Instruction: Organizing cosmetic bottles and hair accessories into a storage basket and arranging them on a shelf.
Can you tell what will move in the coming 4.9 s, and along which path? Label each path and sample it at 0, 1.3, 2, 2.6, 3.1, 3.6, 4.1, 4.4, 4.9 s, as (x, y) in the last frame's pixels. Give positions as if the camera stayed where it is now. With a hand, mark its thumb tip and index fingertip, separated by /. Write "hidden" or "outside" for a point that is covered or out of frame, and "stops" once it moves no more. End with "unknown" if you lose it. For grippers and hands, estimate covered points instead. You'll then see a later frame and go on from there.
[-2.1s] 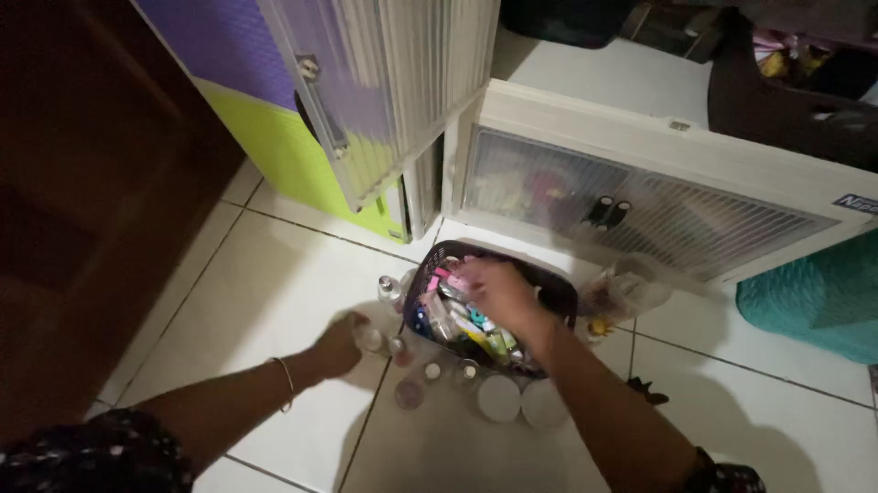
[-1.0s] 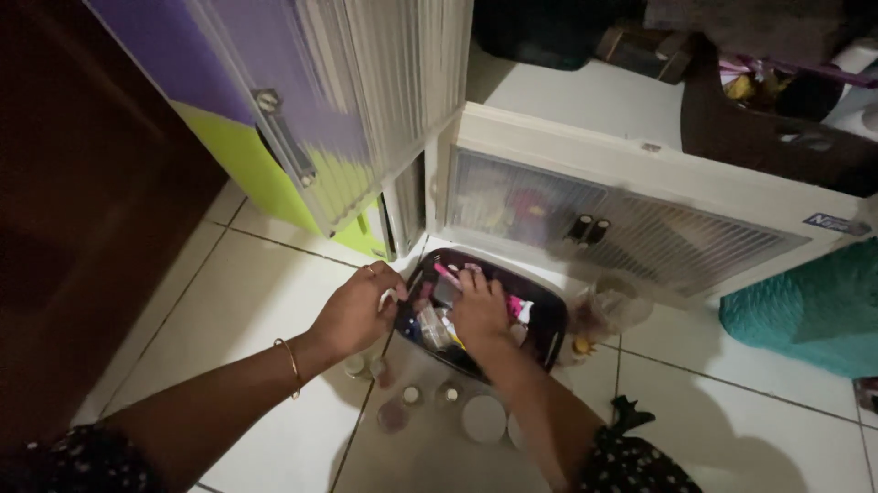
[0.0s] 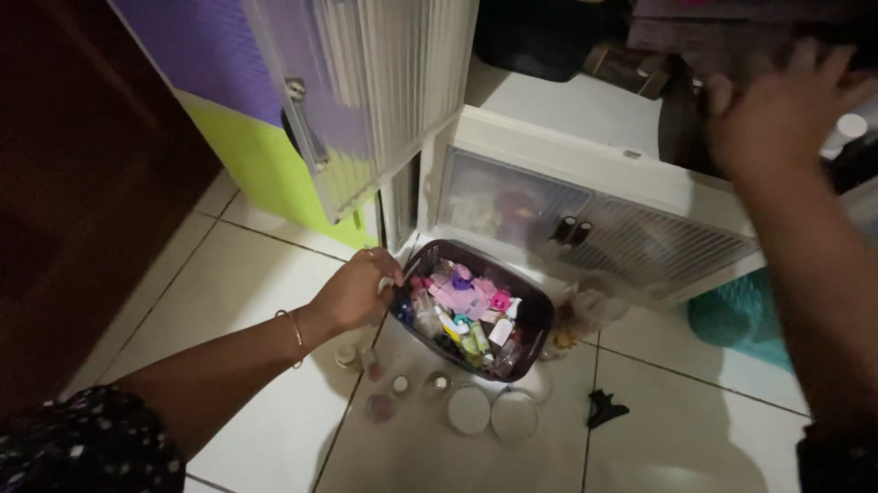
pink printed pouch: hidden hidden hidden hidden hidden (487, 275) (500, 370) (496, 405) (496, 405)
round white cream jar: hidden (430, 311) (442, 293) (453, 276) stops
small clear bottle: (387, 283) (412, 256) (422, 258) (419, 269) (422, 268) (404, 257) (419, 271) (411, 267) (397, 268)
left hand: (386, 292)/(398, 284) (422, 276)/(422, 245) (434, 278)/(434, 248) (425, 281)/(430, 257) (432, 280)/(433, 256) (415, 271)/(412, 243) (426, 285)/(430, 262) (419, 282)/(421, 257) (412, 284)/(409, 262)
right hand: (739, 96)/(772, 69) (444, 321)/(433, 296) (472, 298)/(479, 280) (497, 281)/(502, 275) (476, 311)/(471, 298) (493, 293)/(494, 294) (523, 364)/(513, 366) (471, 301)/(470, 303) (461, 309)/(469, 299)

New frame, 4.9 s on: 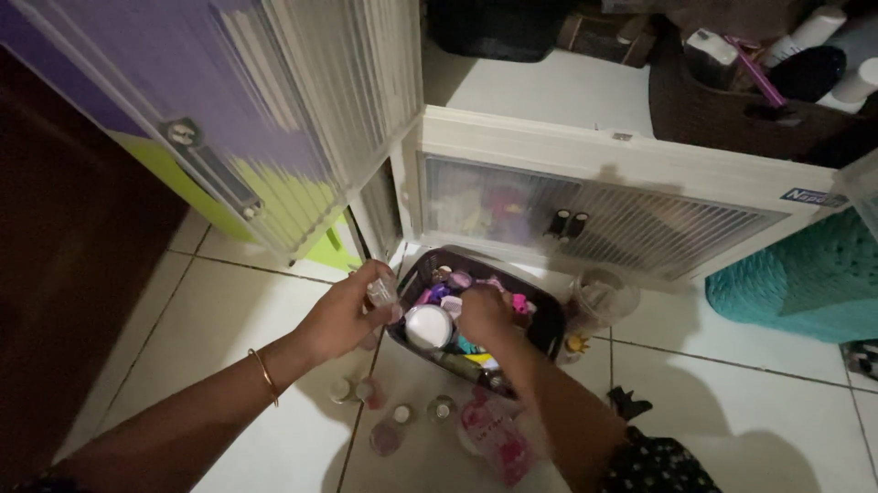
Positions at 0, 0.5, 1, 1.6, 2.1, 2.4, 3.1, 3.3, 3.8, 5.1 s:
pale pink comb: (460, 301) (499, 263) (482, 456) outside stops
small clear bottle: (381, 292) (400, 291) (401, 300) (422, 319) (401, 365) (406, 367) (392, 347) stops
small amber bottle with white cap: hidden hidden (518, 341) (519, 336) (459, 397) (455, 399) (446, 404) stops
small red-capped bottle: hidden hidden hidden hidden hidden hidden hidden hidden (486, 350) (423, 424)
left hand: (398, 310)/(392, 285) (410, 310)/(407, 279) (404, 311)/(403, 283) (423, 333)/(427, 309) (417, 355)/(412, 344) (395, 381)/(414, 369) (377, 374)/(398, 337) (383, 345)/(397, 332) (370, 338)/(380, 315) (383, 343)/(370, 334)
right hand: (462, 319)/(469, 307) (500, 247)/(499, 236) (472, 441)/(455, 426) (520, 327)/(518, 320) (467, 418)/(463, 406) (466, 406)/(468, 407) (520, 378)/(521, 349) (525, 381)/(513, 344) (481, 393)/(488, 374) (419, 457)/(414, 423)

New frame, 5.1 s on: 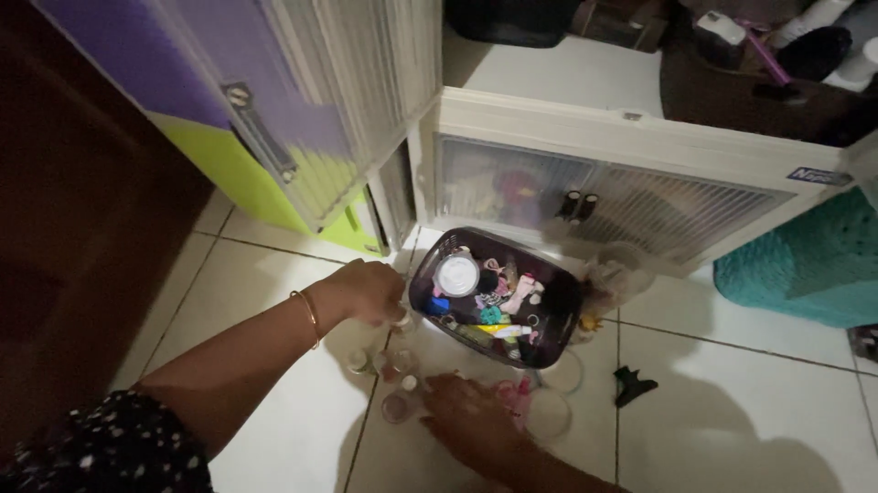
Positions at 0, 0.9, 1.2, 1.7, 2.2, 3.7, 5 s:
dark brown plastic basket: (494, 297) (494, 297) (499, 295) (496, 295) (493, 272) (485, 252) (464, 238)
round white cream jar: (457, 275) (457, 275) (457, 275) (457, 275) (457, 275) (457, 275) (515, 361)
yellow tube: (501, 330) (484, 326) (488, 298) (440, 420) (415, 434) stops
small yellow-green bottle: hidden (474, 337) (474, 337) (474, 337) (466, 312) (490, 367) (462, 345)
bunch of small hair accessories: hidden hidden hidden (500, 287) (483, 249) (466, 241) (457, 246)
left hand: (397, 319)/(384, 311) (430, 291)/(416, 280) (430, 287)/(427, 273) (422, 270)/(420, 254) (425, 250)/(418, 235) (403, 260)/(404, 247) (377, 246)/(379, 244)
right hand: (431, 425)/(425, 394) (508, 331)/(512, 312) (514, 353)/(506, 337) (468, 392)/(468, 379) (484, 323)/(481, 308) (488, 377)/(500, 366) (516, 347)/(506, 335)

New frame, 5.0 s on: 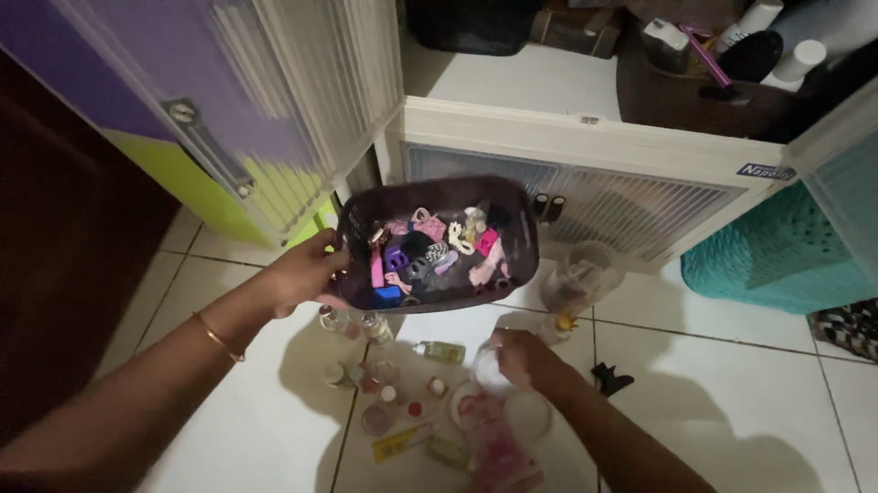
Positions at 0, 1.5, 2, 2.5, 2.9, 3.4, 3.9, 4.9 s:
dark brown plastic basket: (436, 246) (512, 279) (505, 284) (464, 274) (472, 294) (532, 302) (506, 297) (490, 297)
purple claw clip: (395, 259) (461, 305) (497, 275) (634, 353) (647, 381) stops
bunch of small hair accessories: (431, 255) (457, 279) (486, 303) (455, 293) (462, 310) (498, 317) (485, 316) (481, 316)
left hand: (349, 259)/(352, 256) (410, 305)/(422, 279) (409, 307)/(419, 287) (368, 292)/(385, 278) (368, 308)/(385, 293) (432, 306)/(445, 296) (407, 307)/(424, 291) (389, 292)/(399, 285)
right hand: (496, 353)/(486, 341) (478, 322)/(485, 302) (499, 262)/(501, 256) (625, 345)/(654, 354) (639, 357)/(640, 336) (525, 292)/(509, 266) (561, 336)/(535, 312) (642, 361)/(648, 322)

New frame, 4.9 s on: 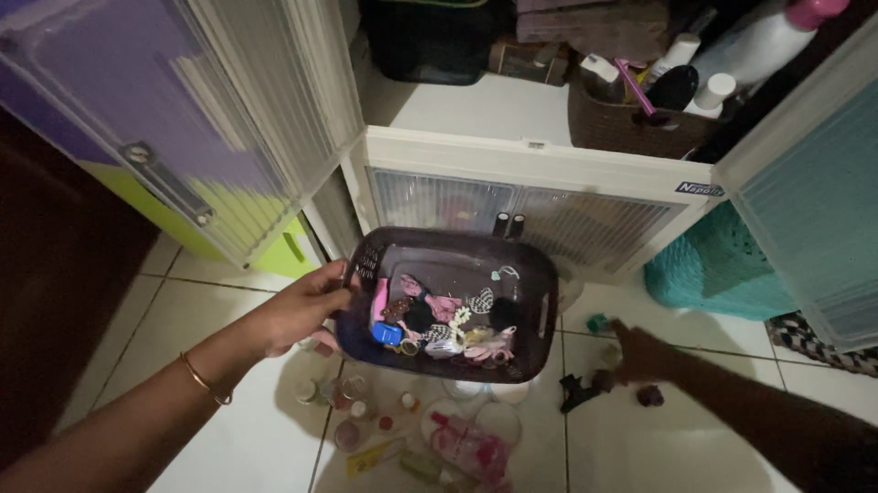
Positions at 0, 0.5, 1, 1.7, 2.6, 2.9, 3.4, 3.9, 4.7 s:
dark brown plastic basket: (447, 304) (577, 259) (658, 274) (609, 249) (592, 197) (584, 193) (579, 190) (552, 212) (543, 225)
clear plastic jar: hidden hidden hidden (459, 320) (481, 329) (481, 330) (487, 310) (483, 297) (477, 301)
bunch of small hair accessories: (439, 322) (551, 281) (632, 300) (593, 255) (524, 264) (503, 275) (501, 273) (493, 268) (478, 292)
left hand: (350, 301)/(361, 295) (448, 241)/(459, 241) (515, 301)/(520, 281) (461, 344)/(453, 315) (498, 329)/(475, 304) (502, 321)/(483, 297) (494, 311)/(473, 289) (488, 302)/(473, 281) (486, 345)/(484, 298)
right hand: (601, 363)/(608, 326) (688, 272)/(637, 285) (767, 299)/(800, 268) (695, 270)/(767, 201) (698, 233)/(741, 126) (691, 234)/(739, 121) (700, 241)/(722, 131) (637, 253)/(669, 187) (637, 277)/(651, 205)

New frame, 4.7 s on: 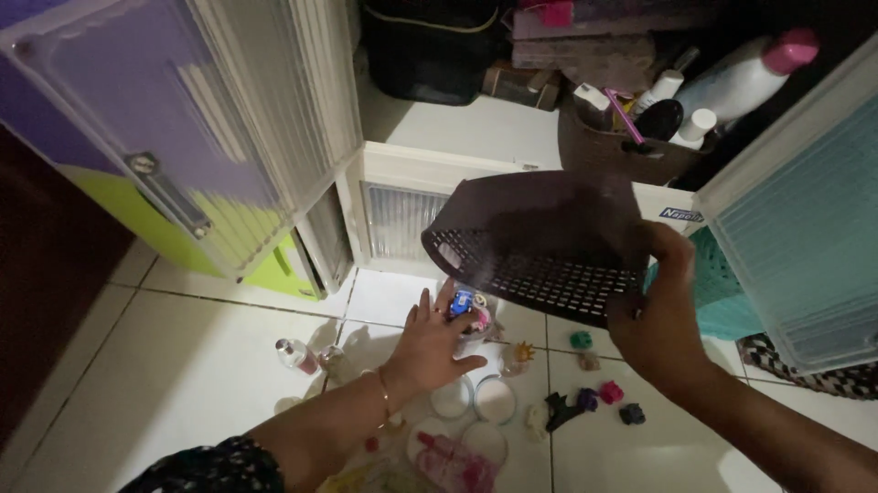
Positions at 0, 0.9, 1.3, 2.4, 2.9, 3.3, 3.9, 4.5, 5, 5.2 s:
dark brown plastic basket: (538, 244) (572, 260) (548, 277) (563, 278) (565, 269) (625, 267) (484, 260) (394, 302) (279, 472) outside
left hand: (477, 362)/(476, 314) (487, 312)/(495, 294) (484, 313)/(490, 312) (480, 318)/(480, 314) (481, 303)/(483, 289) (463, 312)/(472, 303) (388, 279)/(410, 283) (283, 321)/(321, 329) (176, 452)/(191, 474) outside
right hand: (628, 297)/(643, 228) (654, 293)/(694, 238) (644, 306)/(673, 250) (658, 314)/(694, 254) (662, 305)/(701, 249) (721, 314)/(768, 256) (645, 261)/(651, 237) (560, 224)/(542, 225) (506, 327)/(508, 326) (521, 363)/(507, 360)

